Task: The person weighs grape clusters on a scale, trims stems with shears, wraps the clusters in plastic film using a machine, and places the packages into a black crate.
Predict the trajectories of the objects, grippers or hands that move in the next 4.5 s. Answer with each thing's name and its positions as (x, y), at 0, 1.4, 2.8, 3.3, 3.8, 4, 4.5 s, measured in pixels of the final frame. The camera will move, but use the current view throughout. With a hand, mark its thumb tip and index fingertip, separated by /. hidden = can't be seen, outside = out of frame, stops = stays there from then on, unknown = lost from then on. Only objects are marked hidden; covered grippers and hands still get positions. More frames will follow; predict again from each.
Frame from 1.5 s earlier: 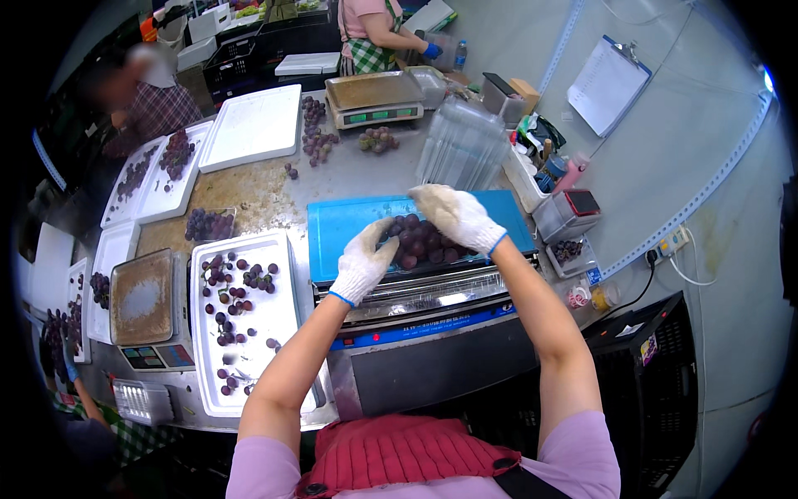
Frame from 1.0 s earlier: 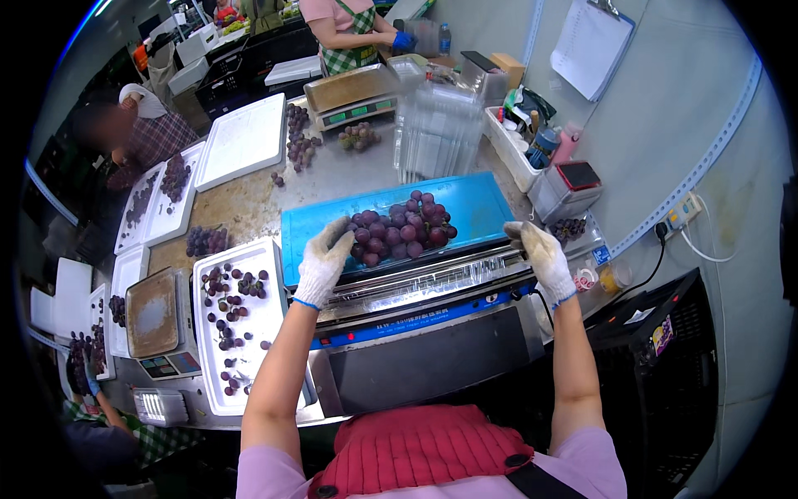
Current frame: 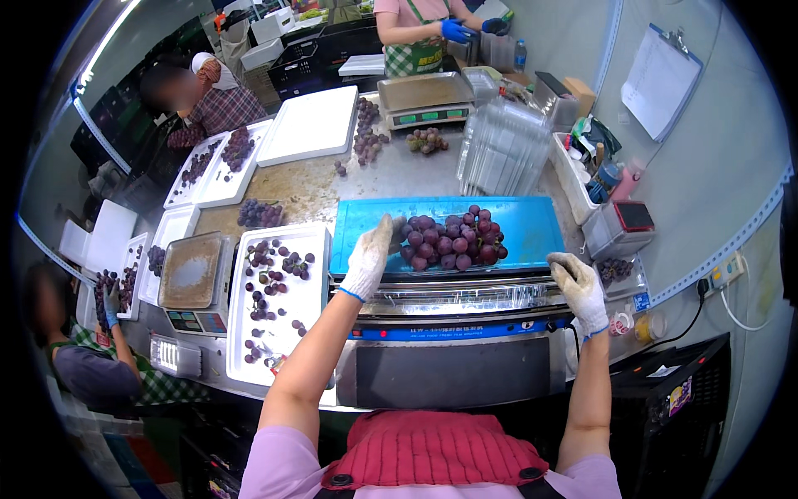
sheet of clear plastic film: hidden hidden (466, 301) (462, 298) (472, 356) (463, 407) (444, 202)
left hand: (385, 215)/(401, 221) (390, 219)/(403, 221) (360, 290)/(351, 291) (391, 294)/(377, 300) (336, 367)/(337, 381) (282, 419)/(293, 424) (181, 283)/(199, 254)
right hand: (555, 269)/(550, 259) (446, 223)/(432, 214) (568, 289)/(578, 266) (538, 288)/(561, 259) (588, 352)/(564, 348) (631, 394)/(608, 389) (640, 217)/(627, 176)

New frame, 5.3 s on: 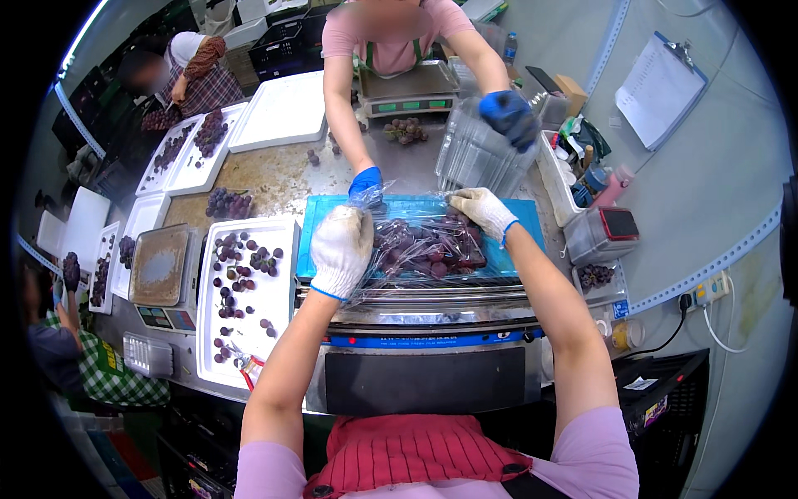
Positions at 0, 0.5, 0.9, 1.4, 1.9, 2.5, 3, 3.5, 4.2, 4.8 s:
clear tray of purple grapes: (425, 247) (430, 250) (439, 252) (442, 253) (445, 252) (444, 253) (446, 257) (440, 257) (449, 228) (444, 302)
sheet of clear plastic film: (418, 240) (427, 250) (438, 254) (440, 255) (442, 254) (441, 254) (443, 259) (437, 254) (447, 220) (446, 279)
left hand: (368, 216)/(361, 219) (378, 228)/(363, 204) (378, 222)/(374, 234) (405, 226)/(373, 236) (407, 220)/(377, 225) (410, 224)/(382, 225) (409, 242)/(385, 235) (411, 253)/(380, 236) (408, 201)/(388, 187) (381, 281)/(388, 236)
right hand: (451, 197)/(448, 197) (460, 201)/(463, 210) (479, 217)/(470, 240) (482, 219)/(475, 227) (486, 212)/(464, 227) (486, 214)/(464, 230) (486, 218)/(463, 227) (486, 220)/(463, 229) (512, 177)/(482, 194) (563, 242)/(519, 233)

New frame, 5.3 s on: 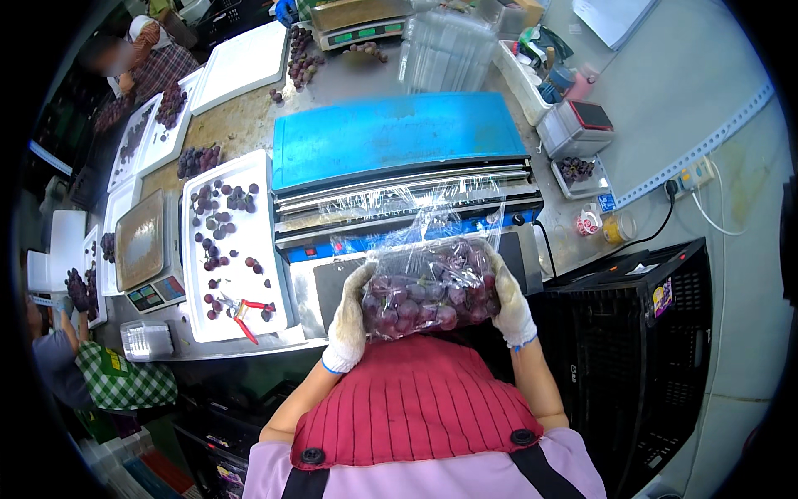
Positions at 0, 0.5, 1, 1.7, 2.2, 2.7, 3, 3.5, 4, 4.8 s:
clear tray of purple grapes: (429, 291) (421, 328) (425, 331) (416, 324) (405, 267) (385, 219) (340, 218) (315, 227) (308, 233) (245, 276)
sheet of clear plastic film: (429, 272) (420, 307) (424, 315) (416, 320) (405, 265) (385, 217) (339, 215) (315, 224) (307, 231) (244, 273)
clear clamshell box with colorful label: hidden hidden hidden hidden hidden hidden (453, 30) (444, 39) (442, 51) (383, 44)
left hand: (347, 291)/(364, 268) (351, 302)/(380, 295) (372, 290)/(378, 262) (359, 288)/(393, 288) (327, 238)/(363, 232) (303, 217)/(352, 195) (270, 229)/(310, 199) (324, 244)/(299, 221) (242, 273)/(270, 232) (205, 296)/(220, 267)
right hand: (503, 269)/(479, 246) (497, 309)/(465, 286) (436, 283)/(443, 290) (475, 281)/(443, 283) (482, 213)/(433, 214) (439, 180)/(409, 167) (461, 60)/(459, 56) (458, 41)/(461, 39) (470, 40)/(472, 41) (416, 102)/(408, 98)

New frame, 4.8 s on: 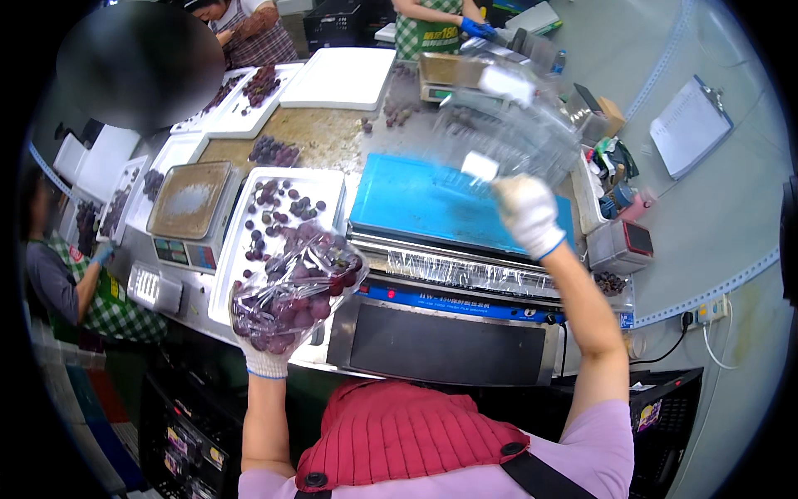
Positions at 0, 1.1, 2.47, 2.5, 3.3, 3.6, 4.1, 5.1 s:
clear tray of purple grapes: (297, 287) (458, 174) (470, 181) (473, 178) (477, 177) (476, 180) (473, 184) (472, 186)
sheet of clear plastic film: (297, 284) (459, 172) (470, 179) (473, 176) (477, 175) (476, 178) (472, 181) (472, 184)
clear clamshell box with colorful label: (499, 135) (469, 193) (467, 182) (467, 182) (467, 182) (467, 182) (469, 199) (469, 198)
left hand: (251, 289)/(275, 269) (412, 130)/(436, 143) (422, 157)/(425, 162) (423, 157)/(426, 161) (423, 171)/(419, 169) (437, 194)/(422, 169) (443, 223)/(402, 169) (412, 208)/(409, 156)
right hand: (505, 194)/(500, 188) (509, 156)/(498, 159) (516, 163)/(515, 172) (516, 162)/(515, 170) (511, 156)/(508, 168) (510, 154)/(502, 166) (510, 157)/(502, 164) (511, 161)/(503, 168)

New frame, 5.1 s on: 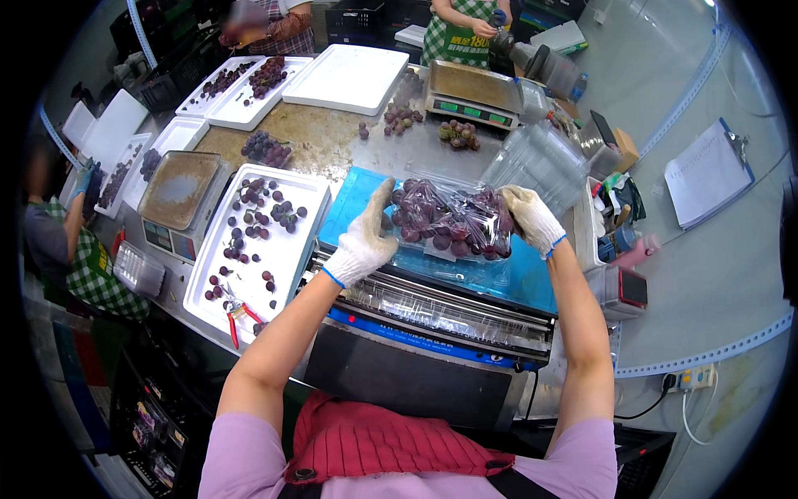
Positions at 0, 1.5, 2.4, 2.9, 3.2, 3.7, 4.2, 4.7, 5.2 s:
clear tray of purple grapes: (451, 218) (450, 232) (447, 235) (447, 235) (448, 236) (448, 235) (443, 222) (600, 316) outside
sheet of clear plastic film: (451, 216) (450, 229) (447, 233) (447, 233) hidden hidden hidden hidden hidden
clear clamshell box with colorful label: (446, 231) (449, 227) (442, 230) (445, 223) (448, 226) (447, 225) (440, 214) (604, 288) outside
left hand: (383, 234)/(387, 177) (391, 237)/(401, 174) (383, 232)/(383, 169) (381, 207)/(373, 197) (386, 248)/(383, 235) (382, 244)/(383, 241) (367, 217)/(369, 213) (465, 350)/(494, 328) outside
right hand: (502, 193)/(492, 199) (500, 216)/(488, 206) (507, 193)/(509, 195) (541, 186)/(509, 178) (508, 257)/(507, 251) (503, 271)/(499, 279) (500, 250)/(494, 258) (658, 417)/(655, 345) unknown

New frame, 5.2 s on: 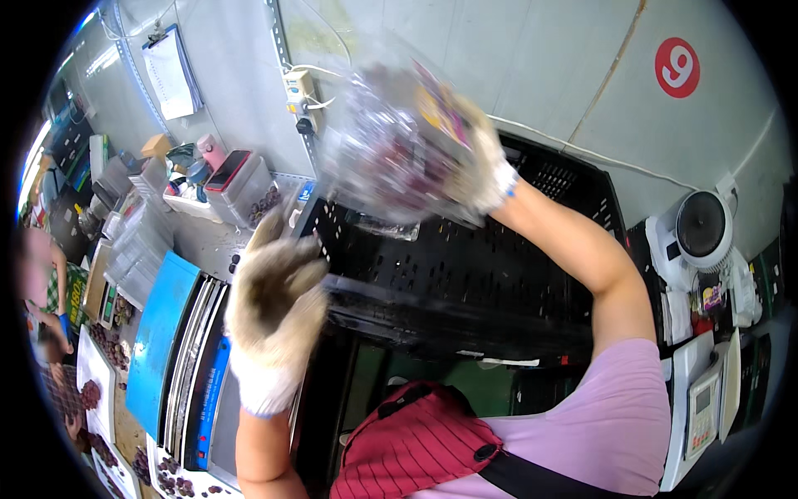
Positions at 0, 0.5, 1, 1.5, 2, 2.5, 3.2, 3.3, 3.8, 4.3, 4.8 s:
clear tray of purple grapes: (397, 147) (460, 218) (472, 211) hidden hidden hidden hidden hidden hidden hidden hidden
clear clamshell box with colorful label: (401, 140) (462, 214) (473, 208) hidden hidden hidden hidden hidden hidden hidden hidden
red-handled shears: outside outside outside outside outside outside outside outside outside outside (123, 448)
left hand: (315, 287)/(291, 245) (248, 393)/(237, 381) (259, 438)/(254, 428) outside outside outside outside outside unknown
right hand: (456, 94)/(407, 105) (482, 194)/(467, 197) (507, 129)/(506, 130) (232, 399)/(216, 393) outside outside outside outside/(239, 497) outside outside (136, 465)/(130, 454)

